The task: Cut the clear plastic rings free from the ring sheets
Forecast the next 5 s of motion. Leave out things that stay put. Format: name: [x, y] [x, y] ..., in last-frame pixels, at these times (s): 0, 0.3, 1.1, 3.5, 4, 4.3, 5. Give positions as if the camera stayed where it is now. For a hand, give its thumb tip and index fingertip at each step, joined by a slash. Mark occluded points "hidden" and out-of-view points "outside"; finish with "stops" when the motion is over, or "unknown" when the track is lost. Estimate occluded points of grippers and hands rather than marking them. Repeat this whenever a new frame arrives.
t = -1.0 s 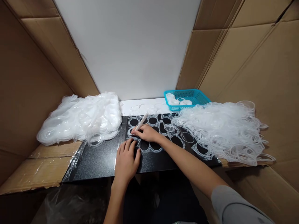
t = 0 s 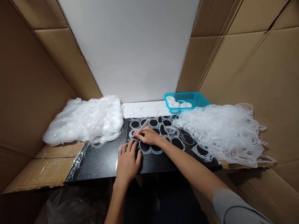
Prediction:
white craft knife: [142, 127] [137, 139] [139, 108] [143, 109] [142, 117] [140, 121] [134, 108]
stack of small translucent rings: [134, 134] hidden hidden hidden [132, 124] [133, 124] hidden
left hand: [139, 150]/[139, 142] [139, 150]/[139, 142] [138, 151]/[137, 143] [138, 140]/[139, 133] [138, 138]/[139, 131] [138, 137]/[137, 129] [138, 137]/[136, 132]
right hand: [134, 135]/[132, 138] [133, 136]/[130, 136] [137, 110]/[137, 112] [139, 108]/[137, 111] [133, 125]/[131, 127] [133, 126]/[131, 129] [134, 109]/[134, 112]

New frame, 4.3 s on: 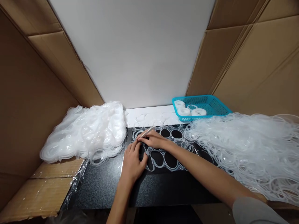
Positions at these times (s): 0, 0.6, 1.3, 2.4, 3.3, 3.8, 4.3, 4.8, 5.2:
white craft knife: [147, 132] [139, 117] [149, 119] [157, 127] [157, 110] [170, 119] [170, 123] [166, 135] [163, 116]
stack of small translucent rings: [138, 136] hidden hidden [149, 133] [157, 131] [160, 131] stops
left hand: [144, 152]/[143, 142] [144, 151]/[142, 145] [142, 149]/[143, 142] [155, 149]/[154, 141] [154, 150]/[150, 141] [191, 188]/[190, 179] [167, 152]/[167, 143] stops
right hand: [138, 139]/[136, 142] [140, 118]/[139, 120] [143, 125]/[140, 126] [150, 136]/[147, 137] [153, 117]/[150, 119] [160, 129]/[157, 131] [161, 134]/[158, 136] [160, 138]/[156, 139] [161, 116]/[158, 119]

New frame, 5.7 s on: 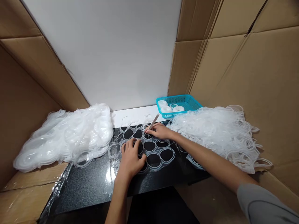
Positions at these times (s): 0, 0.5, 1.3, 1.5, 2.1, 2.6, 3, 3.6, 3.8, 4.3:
white craft knife: [153, 123] [156, 123] hidden hidden [165, 125] [166, 129] [157, 138] [166, 130] [166, 136] [159, 113]
clear plastic ring sheet: [142, 148] [142, 149] [139, 149] [139, 149] [137, 150] stops
stack of small translucent rings: [147, 129] [148, 131] hidden hidden [156, 133] [156, 134] [154, 132] [155, 136] [155, 135] hidden
left hand: [143, 152]/[142, 142] [151, 150]/[152, 142] [151, 151]/[152, 143] [145, 153]/[145, 142] [158, 152]/[159, 144] [159, 152]/[159, 143] [158, 152]/[158, 142] [158, 152]/[159, 143] [158, 152]/[159, 141] [156, 153]/[157, 146]

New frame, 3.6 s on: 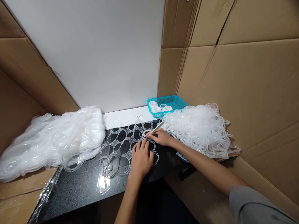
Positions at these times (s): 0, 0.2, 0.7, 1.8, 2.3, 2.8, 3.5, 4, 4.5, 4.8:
white craft knife: [156, 129] [156, 134] [150, 113] [154, 124] [152, 130] [157, 119] [156, 126] [150, 114] [148, 111] [147, 121]
clear plastic ring sheet: [129, 149] [129, 149] [128, 149] [127, 150] [127, 149] [127, 150] [127, 150] [127, 150] [128, 154] [128, 155]
stack of small translucent rings: [146, 134] [146, 134] hidden [147, 129] [146, 129] [147, 128] [148, 128] hidden hidden hidden
left hand: [150, 150]/[150, 141] [150, 149]/[150, 139] [147, 150]/[148, 144] [152, 145]/[151, 136] [152, 144]/[150, 135] [152, 145]/[150, 137] [153, 143]/[151, 135] [152, 147]/[152, 140] [143, 151]/[145, 142] [131, 161]/[127, 150]
right hand: [147, 135]/[145, 137] [148, 138]/[144, 139] [151, 114]/[148, 116] [146, 130]/[144, 132] [146, 131]/[145, 135] [147, 127]/[147, 130] [148, 131]/[145, 133] [153, 116]/[150, 117] [144, 114]/[145, 117] [142, 128]/[140, 130]

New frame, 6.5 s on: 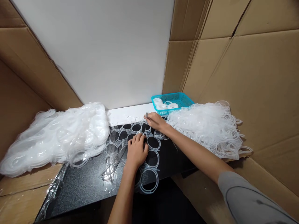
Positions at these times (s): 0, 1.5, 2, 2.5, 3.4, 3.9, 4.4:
white craft knife: [147, 116] [166, 111] [159, 110] [156, 100] [153, 113] [154, 123] [157, 138]
stack of small translucent rings: hidden [156, 123] [152, 132] [130, 127] [129, 128] [135, 133] [137, 133]
left hand: [145, 143]/[147, 138] [143, 133]/[142, 124] [152, 132]/[151, 134] [131, 125]/[130, 130] [133, 122]/[133, 126] [141, 125]/[140, 129] [134, 128]/[134, 136]
right hand: [145, 118]/[144, 120] [155, 120]/[154, 123] [148, 127]/[150, 131] [152, 108]/[150, 110] [139, 116]/[139, 114] [137, 126]/[139, 125] [140, 128]/[145, 128]

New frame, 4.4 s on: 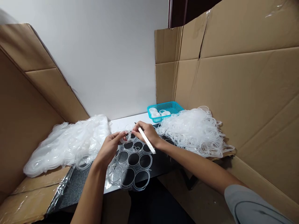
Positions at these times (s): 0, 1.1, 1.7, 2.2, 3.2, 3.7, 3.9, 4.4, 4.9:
white craft knife: [146, 139] [142, 151] [146, 147] [151, 140] [164, 100] [164, 104] [160, 102] [156, 180] [176, 164]
clear plastic ring sheet: [129, 159] [129, 159] [129, 159] [129, 159] hidden hidden [130, 144] [132, 156] [141, 159]
stack of small translucent rings: [128, 136] [127, 143] [132, 146] [136, 136] [161, 108] [162, 111] stops
left hand: [126, 132]/[127, 139] [126, 137]/[126, 141] [135, 142]/[137, 145] [140, 134]/[139, 141] unknown
right hand: [131, 132]/[136, 132] [140, 146]/[137, 147] [134, 141]/[135, 141] [138, 143]/[139, 134] [161, 105]/[161, 104] [162, 107]/[163, 107] [156, 104]/[157, 107] [148, 172]/[147, 169] [171, 154]/[169, 156]

